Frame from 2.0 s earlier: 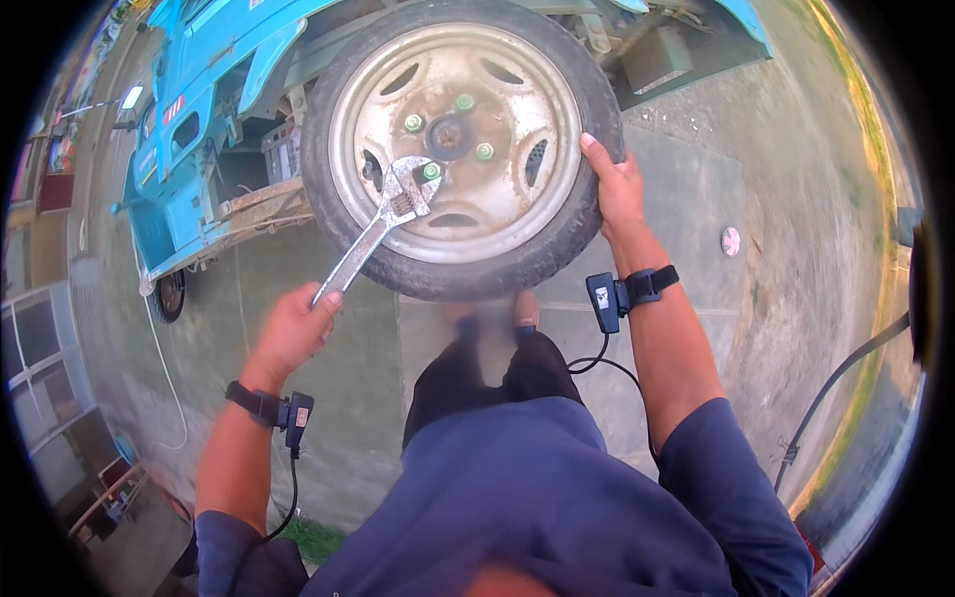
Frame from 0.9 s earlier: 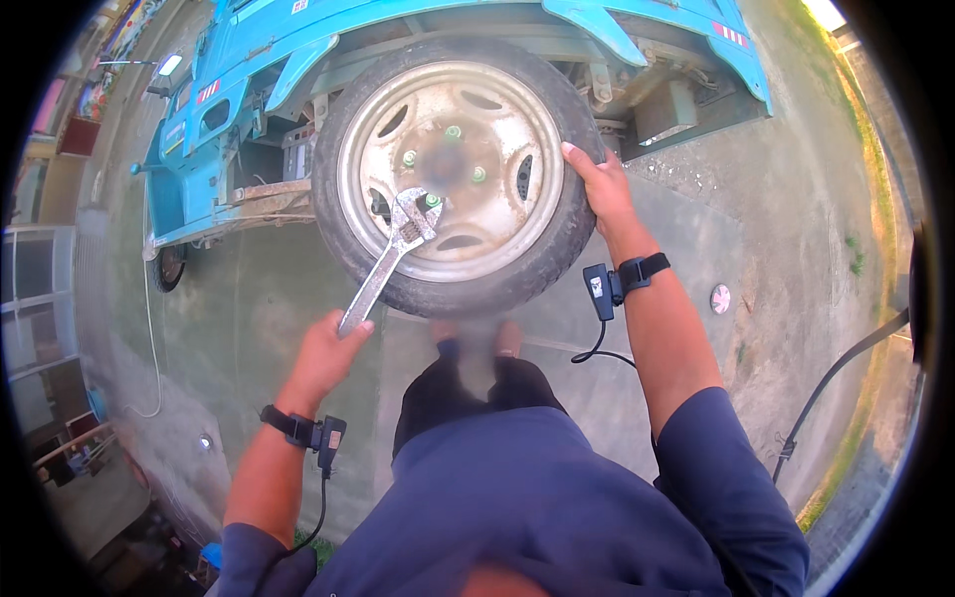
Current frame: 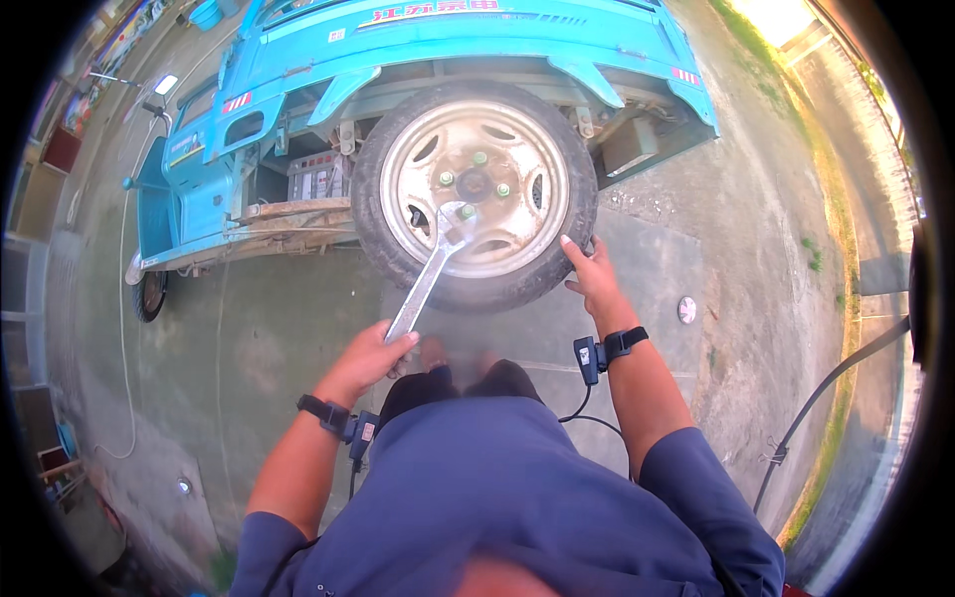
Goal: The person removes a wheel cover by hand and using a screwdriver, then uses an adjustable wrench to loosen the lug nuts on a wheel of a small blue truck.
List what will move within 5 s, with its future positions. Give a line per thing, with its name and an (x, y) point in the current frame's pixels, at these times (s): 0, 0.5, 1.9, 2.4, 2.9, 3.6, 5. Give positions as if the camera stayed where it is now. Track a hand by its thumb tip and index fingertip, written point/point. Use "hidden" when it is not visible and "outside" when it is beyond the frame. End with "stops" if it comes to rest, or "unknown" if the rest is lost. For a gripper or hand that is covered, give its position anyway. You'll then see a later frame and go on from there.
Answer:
silver adjustable wrench: (428, 276) (422, 290) (183, 318) hidden hidden hidden hidden
left hand: (416, 336)/(410, 343) (386, 334)/(387, 341) (197, 506)/(212, 503) (164, 502)/(178, 503) (105, 445)/(111, 449) (79, 376)/(83, 381) (79, 409)/(82, 411)
right hand: (563, 239)/(589, 234) (533, 299)/(555, 286) (156, 394)/(173, 386) (122, 352)/(134, 349) (134, 293)/(137, 291) (108, 254)/(113, 250) (75, 348)/(77, 348)

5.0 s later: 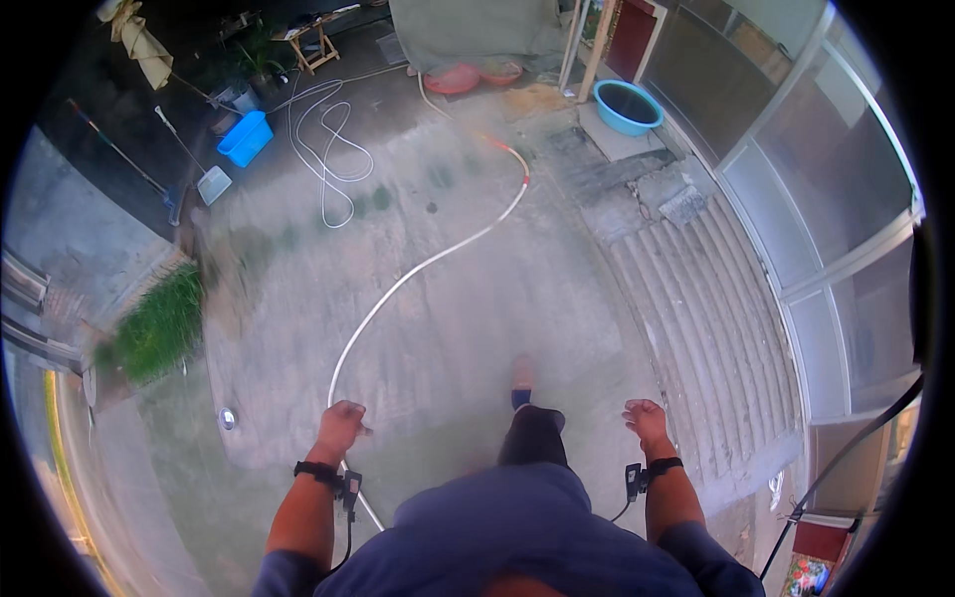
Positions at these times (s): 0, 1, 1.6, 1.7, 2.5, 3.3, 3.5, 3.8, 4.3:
left hand: (359, 414)/(359, 406) (339, 145)/(337, 154) (321, 85)/(319, 95) (318, 84)/(317, 93) (290, 68)/(287, 78) (299, 47)/(298, 55) (300, 44)/(299, 52) (302, 43)/(300, 51) (300, 34)/(301, 42)
right hand: (631, 406)/(628, 405) (513, 117)/(519, 128) (386, 40)/(389, 47) (380, 38)/(382, 45) (336, 25)/(341, 26) (342, 36)/(344, 35) (337, 31)/(339, 30) (338, 23)/(339, 22) (317, 27)/(316, 29)

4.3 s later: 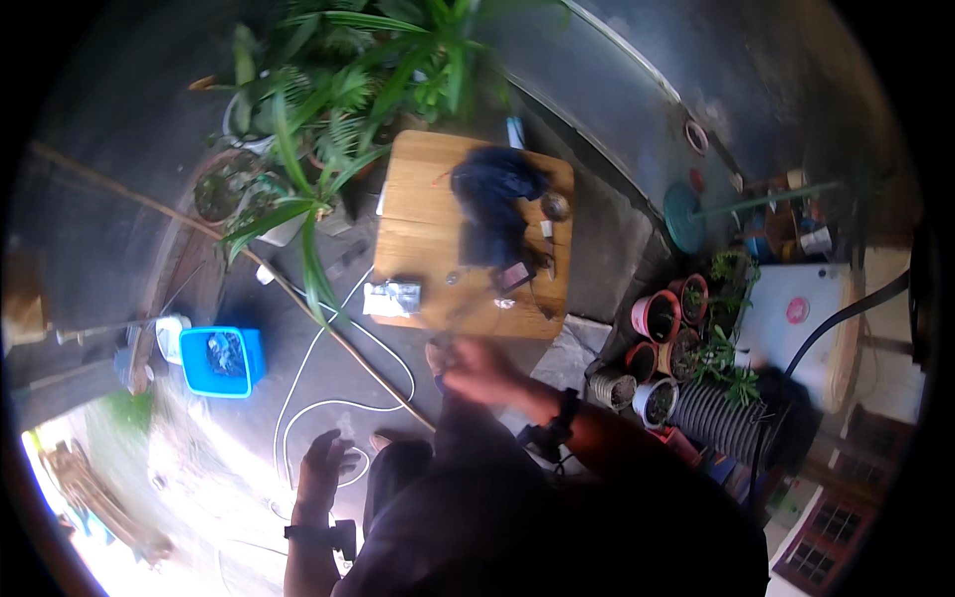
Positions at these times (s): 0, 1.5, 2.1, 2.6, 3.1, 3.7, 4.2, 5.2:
hammer with thin metal handle: hidden outside (160, 571) (145, 558) (99, 520) hidden hidden hidden
left hand: (340, 448)/(340, 434) (268, 593)/(270, 596) (182, 564)/(184, 566) (163, 552)/(162, 554) (113, 519)/(113, 520) (94, 503)/(94, 505) (66, 480)/(66, 481) (51, 462)/(52, 462)
right hand: (449, 372)/(451, 355) (106, 481)/(108, 473) (75, 446)/(78, 437) (71, 452)/(71, 442) (57, 419)/(59, 410) (44, 428)/(47, 424) (36, 420)/(38, 416) (53, 467)/(55, 466)

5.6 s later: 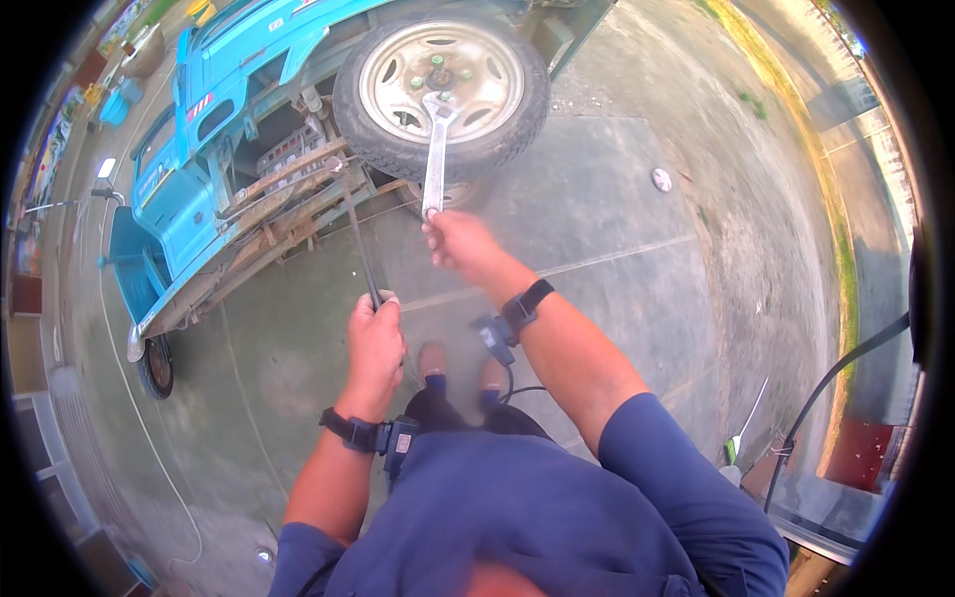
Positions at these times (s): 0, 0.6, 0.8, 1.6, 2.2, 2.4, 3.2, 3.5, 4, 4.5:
silver adjustable wrench: (436, 157) (446, 161) (446, 160) (473, 165) (432, 168) (441, 165) (477, 158) (494, 159) (504, 155) (487, 147)
hammer with thin metal handle: (360, 242) (408, 251) (296, 254) (395, 252) (369, 275) (359, 278) (383, 241) (406, 240) (404, 245) (401, 252)
left hand: (399, 306)/(402, 306) (411, 319)/(408, 317) (346, 294)/(345, 294) (421, 317)/(419, 315) (396, 338)/(393, 335) (389, 343)/(385, 341) (403, 306)/(400, 304) (422, 305)/(419, 303) (422, 311)/(417, 308) (418, 318)/(414, 316)
right hand: (430, 212)/(427, 231) (442, 218)/(440, 232) (452, 221)/(451, 234) (500, 221)/(490, 230) (418, 206)/(411, 216) (436, 204)/(428, 216) (496, 205)/(489, 218) (520, 201)/(516, 210) (521, 205)/(530, 193) (493, 187)/(499, 191)

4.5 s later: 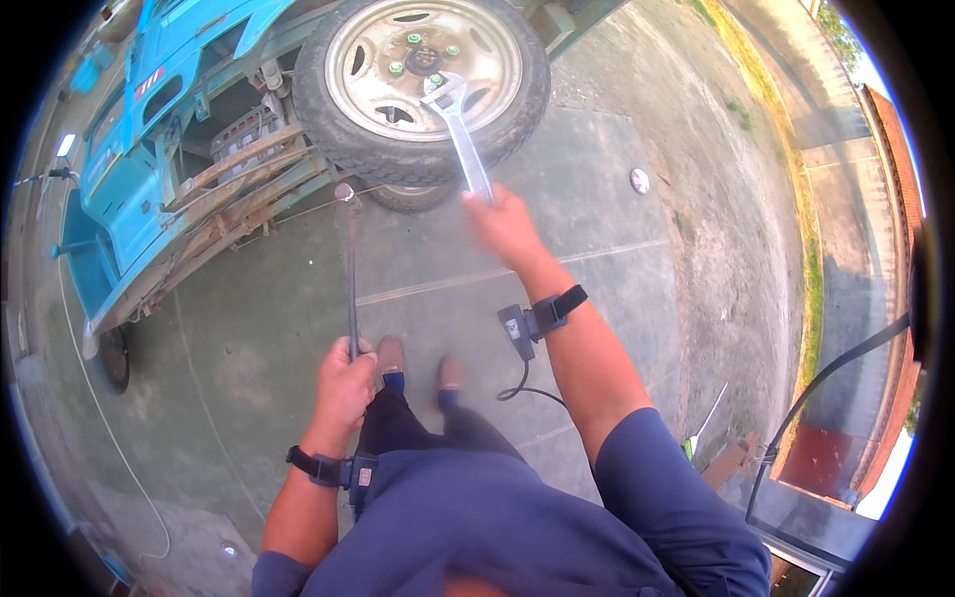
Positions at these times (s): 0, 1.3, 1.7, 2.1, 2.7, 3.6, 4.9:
silver adjustable wrench: (466, 146) (473, 137) (473, 152) (434, 170) (443, 166) (446, 169) (462, 142)
hammer with thin metal handle: (352, 275) (440, 290) (480, 263) (429, 330) (364, 365) (477, 289) (401, 237)
left hand: (372, 355)/(367, 352) (474, 354)/(472, 356) (535, 334)/(533, 335) (507, 346)/(506, 347) (429, 390)/(431, 392) (480, 354)/(479, 356) (446, 245)/(445, 253)
right hand: (468, 196)/(474, 200) (494, 148)/(491, 132) (435, 106)/(416, 82) (423, 114)/(404, 93) (420, 111)/(404, 91) (421, 113)/(402, 97) (495, 196)/(485, 148)

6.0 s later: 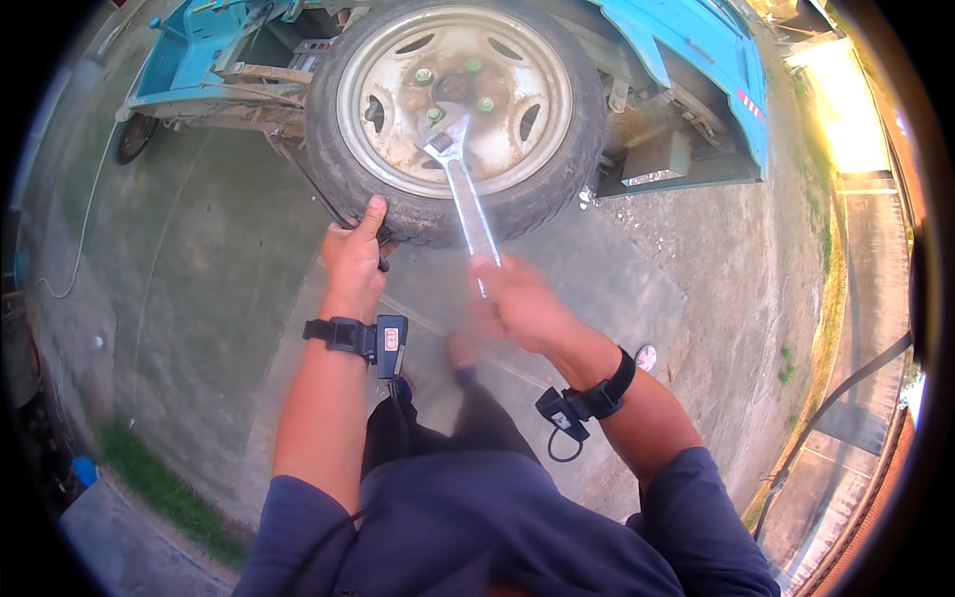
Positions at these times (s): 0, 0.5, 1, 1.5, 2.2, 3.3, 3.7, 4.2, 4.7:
silver adjustable wrench: (464, 201) (430, 211) (410, 224) (353, 170) (516, 192) (440, 214) (430, 215) (436, 210) (442, 200)
hammer with thin metal handle: (319, 194) (319, 189) (327, 204) (270, 312) (251, 309) (290, 312) (285, 313) (290, 317) (294, 320)
left hand: (379, 194)/(374, 204) (373, 190)/(370, 204) (368, 229)/(370, 239) (312, 352)/(311, 352) (300, 350)/(293, 353) (337, 365)/(328, 367) (331, 365)/(323, 368) (335, 374)/(328, 377) (341, 378)/(331, 381)
right hand: (474, 263)/(473, 281) (436, 289)/(433, 308) (389, 269)/(375, 285) (301, 192)/(290, 203) (520, 247)/(521, 268) (428, 271)/(424, 289) (408, 265)/(401, 282) (418, 262)/(414, 278) (428, 257)/(426, 274)

